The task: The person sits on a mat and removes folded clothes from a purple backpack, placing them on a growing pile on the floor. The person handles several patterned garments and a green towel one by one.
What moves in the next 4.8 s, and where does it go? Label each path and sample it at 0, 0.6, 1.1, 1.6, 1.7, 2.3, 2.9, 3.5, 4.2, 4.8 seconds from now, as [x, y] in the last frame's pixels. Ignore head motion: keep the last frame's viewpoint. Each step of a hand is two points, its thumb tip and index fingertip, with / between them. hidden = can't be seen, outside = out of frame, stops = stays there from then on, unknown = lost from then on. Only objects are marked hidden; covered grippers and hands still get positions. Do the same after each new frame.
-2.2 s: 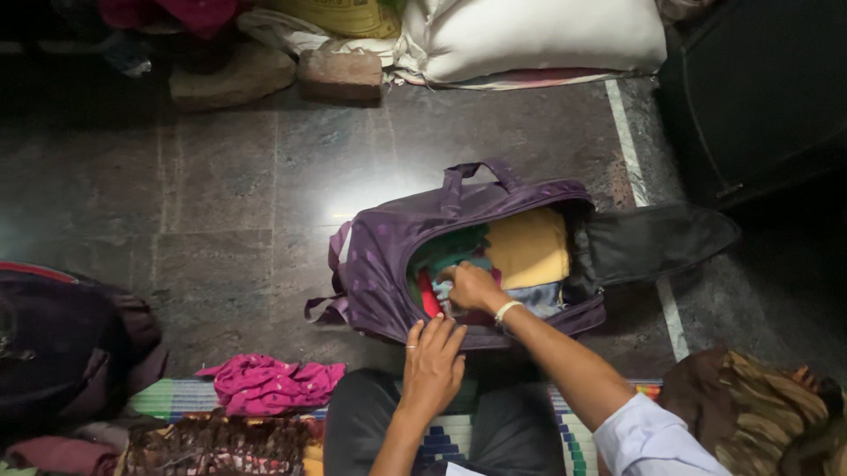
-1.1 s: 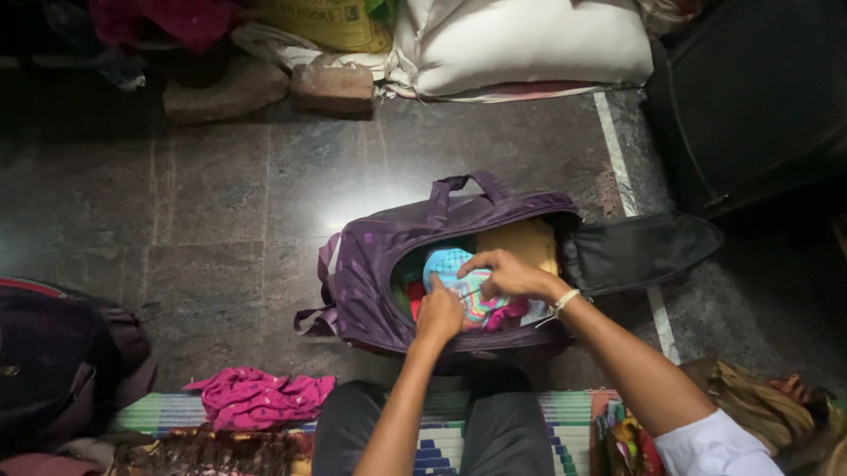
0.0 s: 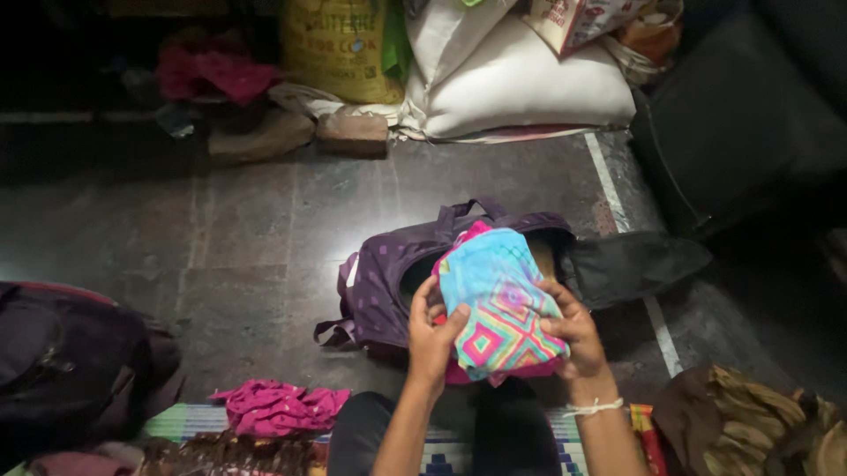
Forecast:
blue and pink floral garment: [498, 304] [467, 370] [448, 413] [482, 428] [479, 424] [465, 430] [439, 443] outside outside outside
left hand: [464, 308]/[437, 278] [431, 366]/[434, 337] [455, 417]/[397, 358] [447, 448]/[405, 382] [455, 452]/[416, 393] [457, 452]/[415, 389] [362, 451]/[358, 404] outside/[323, 453] outside outside
right hand: [544, 324]/[537, 285] [527, 389]/[511, 345] [501, 412]/[463, 375] [514, 414]/[469, 388] [506, 413]/[472, 388] [472, 429]/[469, 398] [464, 446]/[469, 403] [493, 433]/[443, 430] outside/[409, 445] [421, 467]/[413, 457]

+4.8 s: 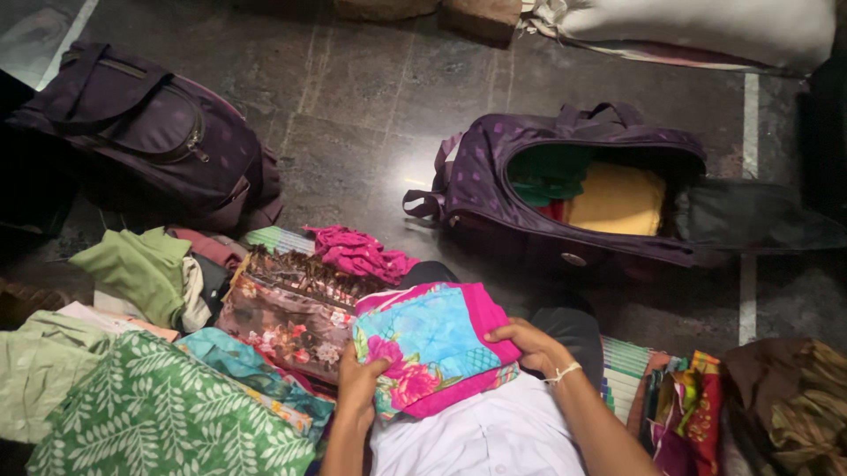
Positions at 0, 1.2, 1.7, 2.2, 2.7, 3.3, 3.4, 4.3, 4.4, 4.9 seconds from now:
blue and pink floral garment: [434, 346] [443, 305] [378, 371] outside outside outside outside outside outside outside
left hand: [388, 361]/[379, 336] [422, 334]/[401, 295] [433, 352]/[345, 294] [404, 457]/[360, 374] outside outside outside outside outside outside
right hand: [487, 336]/[478, 329] [499, 311]/[477, 262] [462, 330]/[413, 289] [408, 433]/[361, 428] outside outside outside [374, 443]/[356, 435] [372, 443]/[355, 435] [372, 431]/[352, 426]

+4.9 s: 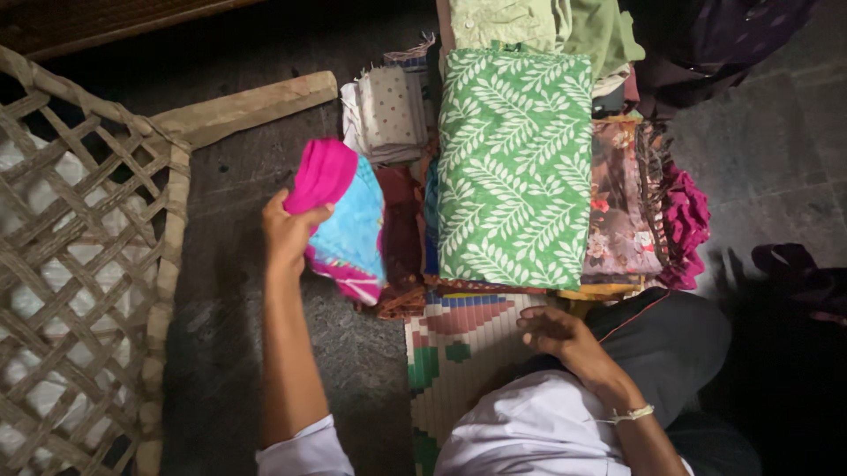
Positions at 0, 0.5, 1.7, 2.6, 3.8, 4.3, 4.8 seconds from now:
blue and pink floral garment: [340, 218] [366, 265] [343, 182] [380, 233] [452, 259] hidden hidden
left hand: [331, 209]/[318, 191] [354, 259]/[354, 227] [337, 203]/[337, 188] [382, 260]/[387, 262] [728, 377]/[718, 394] outside outside
right hand: [534, 342]/[523, 318] [535, 341]/[525, 317] [528, 350]/[520, 327] [534, 350]/[524, 326] [737, 413]/[734, 388] outside outside

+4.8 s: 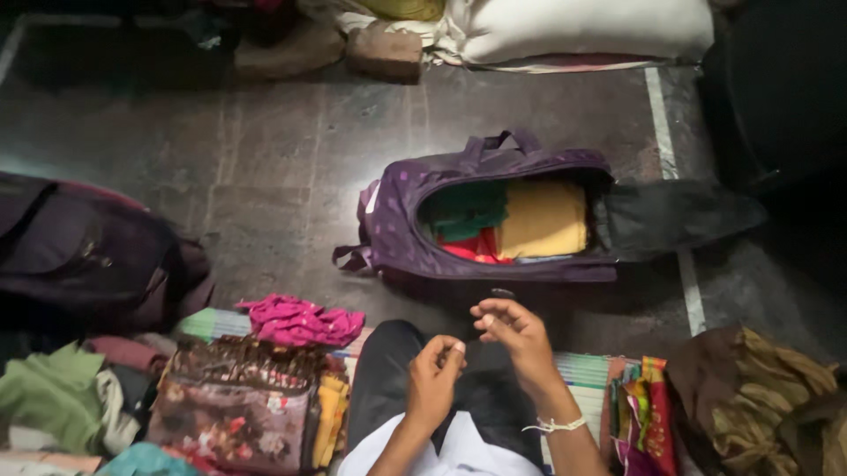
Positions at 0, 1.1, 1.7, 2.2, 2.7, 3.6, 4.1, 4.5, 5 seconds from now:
green towel with yellow stripe: [466, 210] [459, 219] [462, 221] [464, 222] [465, 214] [490, 191] [504, 177] [484, 257] [539, 309]
left hand: [461, 346]/[463, 350] [450, 304]/[449, 305] [446, 305]/[444, 305] [447, 313]/[446, 312] [444, 317]/[443, 315] [443, 326]/[442, 326] [461, 320]/[459, 315] [405, 270]/[452, 255] [462, 305]/[467, 298]
right hand: [488, 318]/[482, 304] [482, 198]/[481, 192] [476, 211]/[482, 187] [483, 204]/[486, 193] [487, 215]/[496, 211] [523, 202]/[529, 170] [549, 198]/[559, 149] [545, 270]/[527, 243] [555, 320]/[549, 302]

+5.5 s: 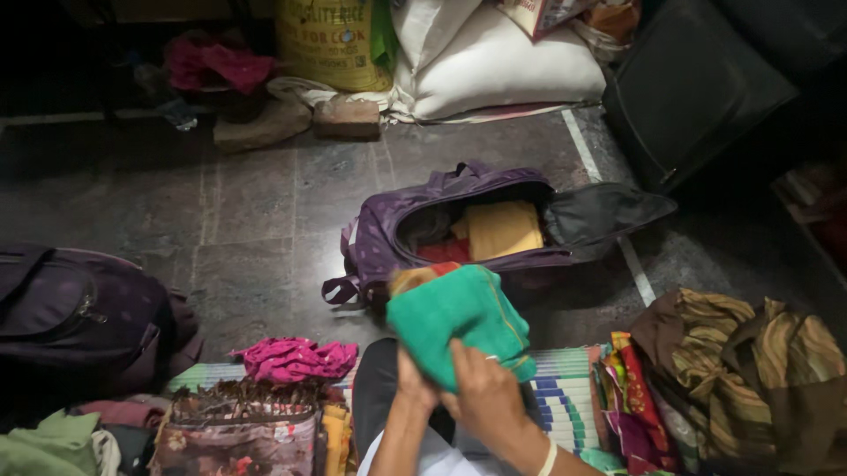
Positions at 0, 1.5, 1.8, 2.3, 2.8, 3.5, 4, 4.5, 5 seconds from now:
green towel with yellow stripe: [458, 323] [425, 387] [433, 390] [460, 344] [436, 349] [431, 356] [427, 358] [417, 350] [395, 359]
left hand: [405, 314]/[440, 294] [418, 326]/[459, 312] [410, 333]/[450, 320] [386, 338]/[410, 320] [389, 352]/[410, 332] [388, 355]/[408, 340] [406, 349]/[415, 329] [434, 378]/[418, 349] [386, 329]/[400, 314]
right hand: [446, 399]/[456, 340] [450, 384]/[462, 307] [455, 378]/[456, 342] [465, 348]/[478, 320] [402, 398]/[413, 353] [438, 355]/[440, 330] [428, 373]/[425, 350] [373, 452]/[389, 362] [415, 375]/[408, 330]

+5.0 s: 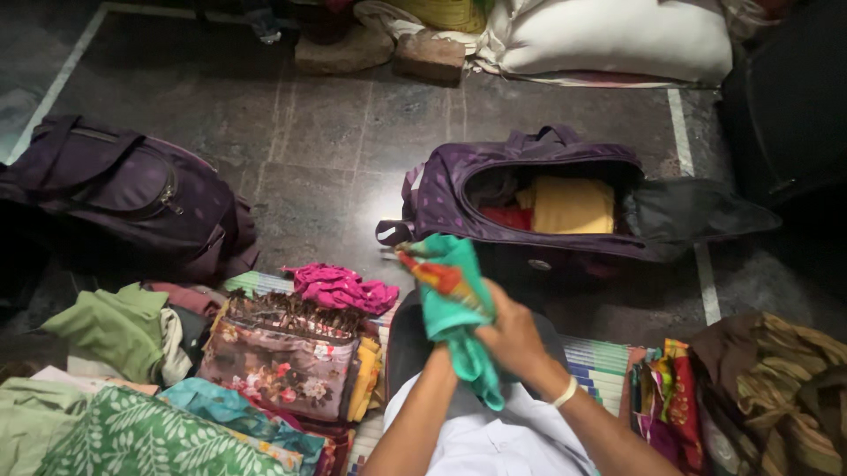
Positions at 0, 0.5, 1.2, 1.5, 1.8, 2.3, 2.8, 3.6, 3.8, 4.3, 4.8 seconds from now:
green towel with yellow stripe: [453, 307] [496, 316] [465, 345] [423, 365] [364, 392] outside outside outside outside outside outside
left hand: [447, 277]/[461, 265] [453, 289]/[427, 274] [417, 361]/[409, 325] [379, 398]/[360, 350] [329, 453]/[324, 416] outside outside outside outside outside outside
right hand: [474, 325]/[475, 280] [530, 295]/[517, 281] [503, 302]/[485, 297] [466, 310]/[450, 304] [402, 316]/[384, 308] [283, 464]/[252, 459] outside outside outside [339, 460]/[333, 458] [333, 461]/[332, 453]

